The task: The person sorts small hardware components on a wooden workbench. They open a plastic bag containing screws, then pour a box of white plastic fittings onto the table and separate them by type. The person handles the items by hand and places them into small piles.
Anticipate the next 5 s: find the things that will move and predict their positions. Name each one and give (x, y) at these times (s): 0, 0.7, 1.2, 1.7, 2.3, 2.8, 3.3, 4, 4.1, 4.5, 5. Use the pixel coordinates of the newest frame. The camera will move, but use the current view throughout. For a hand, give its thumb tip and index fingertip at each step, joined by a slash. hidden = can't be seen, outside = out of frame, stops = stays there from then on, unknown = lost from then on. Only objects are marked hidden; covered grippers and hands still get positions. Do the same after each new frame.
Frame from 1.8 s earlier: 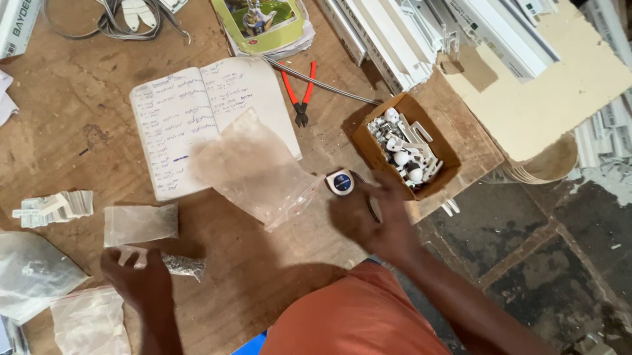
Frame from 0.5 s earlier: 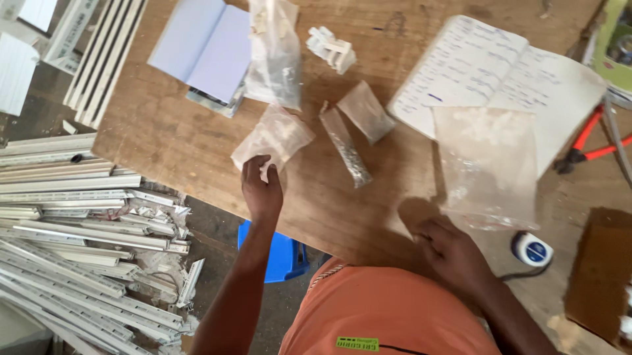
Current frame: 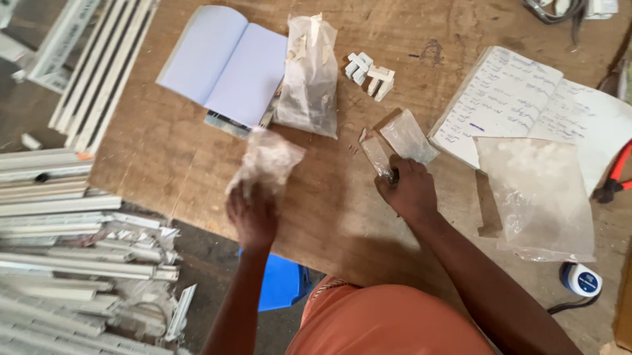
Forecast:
narrow plastic bag of screws: (379, 161) (374, 140) (311, 155) (310, 152) (297, 127) (294, 122) stops
small clear bag of dark hardware: (409, 138) (409, 138) (409, 138) (393, 120) (350, 106) stops
clear zip bag with red seal: (267, 166) (250, 174) stops
large clear plastic bag: (538, 197) (538, 197) (538, 197) (538, 197) (538, 197) (519, 195) (581, 193) stops
white and blue tape measure: (583, 280) (583, 280) (583, 280) (583, 280) (583, 280) (583, 280) (583, 280) (583, 280) (581, 289) (621, 298) (621, 298)
brown cardboard box: (624, 311) (624, 311) (624, 311) (624, 311) (624, 311) (624, 311) (624, 311) outside outside outside (491, 290)
heap of white fittings and screws: outside outside outside outside outside outside outside outside outside outside (515, 301)
left hand: (271, 200)/(258, 182) (304, 205)/(301, 184) (319, 155)/(311, 132) (309, 122)/(313, 126) (296, 124)/(282, 105) (335, 216)/(337, 205) (359, 239)/(360, 228) (552, 301)/(548, 276) (572, 302)/(569, 276) (567, 307)/(569, 281) (467, 255)/(480, 243)
right hand: (380, 179)/(394, 160) (402, 115)/(399, 119) (314, 154)/(313, 150) (398, 120)/(402, 111) (355, 157)/(358, 137) (551, 257)/(590, 226) outside outside outside outside (600, 328)/(559, 300)

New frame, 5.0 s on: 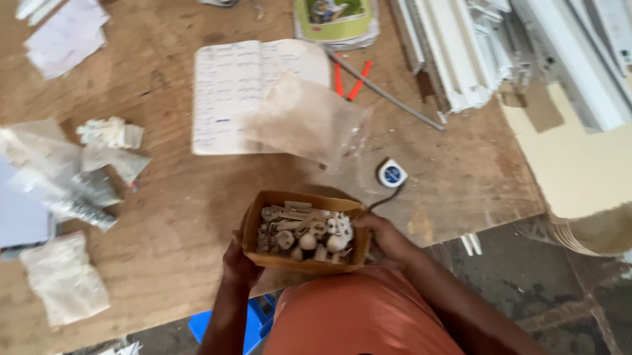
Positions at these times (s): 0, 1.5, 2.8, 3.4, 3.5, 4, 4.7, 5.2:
brown cardboard box: (305, 233) (226, 228) (187, 234) (141, 247) (128, 252) (108, 253) (73, 264) (391, 185)
heap of white fittings and screws: (305, 234) hidden (252, 193) stops
left hand: (232, 229)/(256, 207) (182, 213)/(214, 236) (169, 231)/(150, 230) (122, 242)/(126, 225) (108, 246)/(115, 228) (95, 242)/(103, 220) (62, 259)/(111, 211) (99, 259)/(139, 215)
right hand: (356, 216)/(342, 209) (288, 209)/(279, 226) (264, 232)/(260, 229) (271, 246)/(268, 241) (275, 245)/(275, 242) (278, 241)/(277, 240) (259, 283)/(255, 230) (419, 225)/(429, 209)

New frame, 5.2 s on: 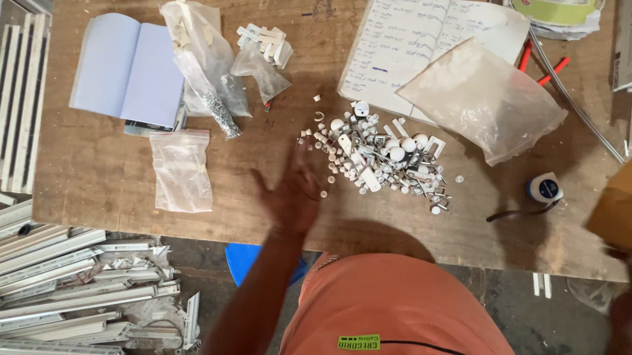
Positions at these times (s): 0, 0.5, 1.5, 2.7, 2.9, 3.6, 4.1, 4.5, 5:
brown cardboard box: (614, 207) (592, 190) (568, 200) stops
short white stick: hidden hidden hidden (398, 187) (400, 178) outside (368, 78) (347, 7) (352, 21)
bunch of small metal rollers: hidden hidden (279, 207) (369, 223) (358, 226) (307, 212) (288, 205) (266, 193) (262, 158)
left hand: (249, 168)/(295, 139) (334, 144)/(330, 133) (277, 206)/(282, 194) (371, 206)/(382, 214) (361, 210)/(370, 216) (302, 193)/(310, 193) (285, 194)/(293, 192) (271, 189)/(276, 186) (268, 162)/(262, 143)
right hand: (579, 256)/(602, 244) (576, 242)/(591, 222) (365, 162)/(368, 156) (393, 204)/(402, 205) (394, 192)/(401, 192) outside (368, 78)/(369, 73) outside (340, 96)/(340, 88)

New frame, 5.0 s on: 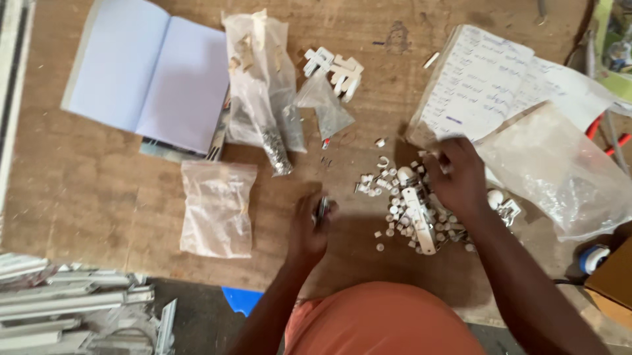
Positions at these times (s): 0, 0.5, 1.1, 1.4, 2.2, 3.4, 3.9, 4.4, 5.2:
bunch of small metal rollers: (322, 209) (323, 194) (313, 193) (389, 229) hidden (312, 189) stops
left hand: (328, 215)/(325, 192) (310, 165)/(311, 144) (319, 165)/(319, 158) (375, 207)/(406, 208) (356, 201)/(358, 188) (353, 245)/(355, 239) (333, 235)/(340, 225) (361, 219)/(365, 208) (389, 150)/(383, 146)
right hand: (429, 158)/(431, 150) (491, 254)/(497, 242) (516, 304)/(518, 292) (505, 301)/(505, 287) (492, 302)/(493, 291) (363, 208)/(357, 191) (421, 202)/(420, 194) (402, 148)/(400, 138) (420, 177)/(410, 161)

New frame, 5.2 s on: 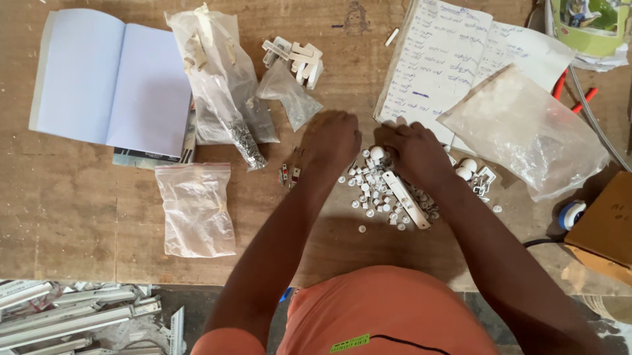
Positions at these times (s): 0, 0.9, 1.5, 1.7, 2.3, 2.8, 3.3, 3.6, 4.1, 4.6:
handful of small white caps: hidden hidden hidden hidden hidden hidden hidden hidden (323, 181) (390, 168)
left hand: (358, 128)/(353, 125) (359, 148)/(360, 147) (357, 167)/(358, 157) (355, 155)/(354, 152) (347, 181)/(337, 171) (320, 165)/(320, 171) (340, 178)/(336, 172) (346, 188)/(345, 176) (326, 174)/(326, 174) (354, 178)/(343, 176)
right hand: (390, 151)/(378, 136) (391, 157)/(387, 153) (431, 135)/(427, 150) (394, 141)/(398, 138) (367, 166)/(359, 151) (390, 145)/(376, 149) (351, 183)/(352, 168) (365, 192)/(356, 180) (382, 178)/(380, 180) (372, 158)/(369, 162)

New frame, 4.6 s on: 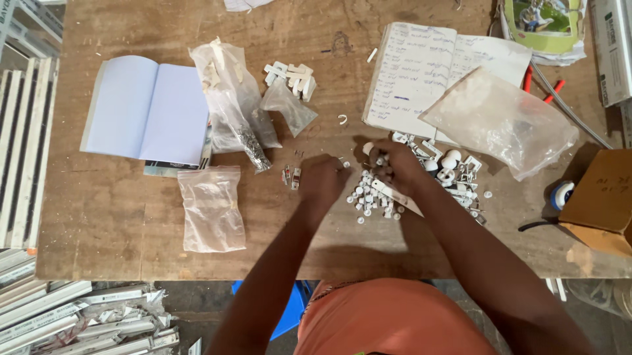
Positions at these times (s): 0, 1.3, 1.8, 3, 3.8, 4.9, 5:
large clear plastic bag: (501, 121) (501, 121) (501, 121) (514, 111) (547, 72) (507, 109) (507, 109)
handful of small white caps: (381, 162) (386, 200) (461, 212) (578, 214) hidden hidden hidden
round white knob: (368, 149) (368, 149) (368, 149) (368, 149) (368, 149) (368, 149) (377, 161)
left hand: (349, 171)/(340, 172) (352, 200)/(347, 198) (362, 194)/(352, 178) (561, 142)/(564, 133) (568, 79)/(589, 68) (405, 157)/(406, 145) (379, 159)/(381, 151)
right hand: (363, 153)/(363, 158) (396, 201)/(395, 200) (472, 199)/(452, 202) (597, 204)/(569, 185) (562, 20)/(551, 16) (461, 203)/(459, 185) (464, 204)/(463, 190)

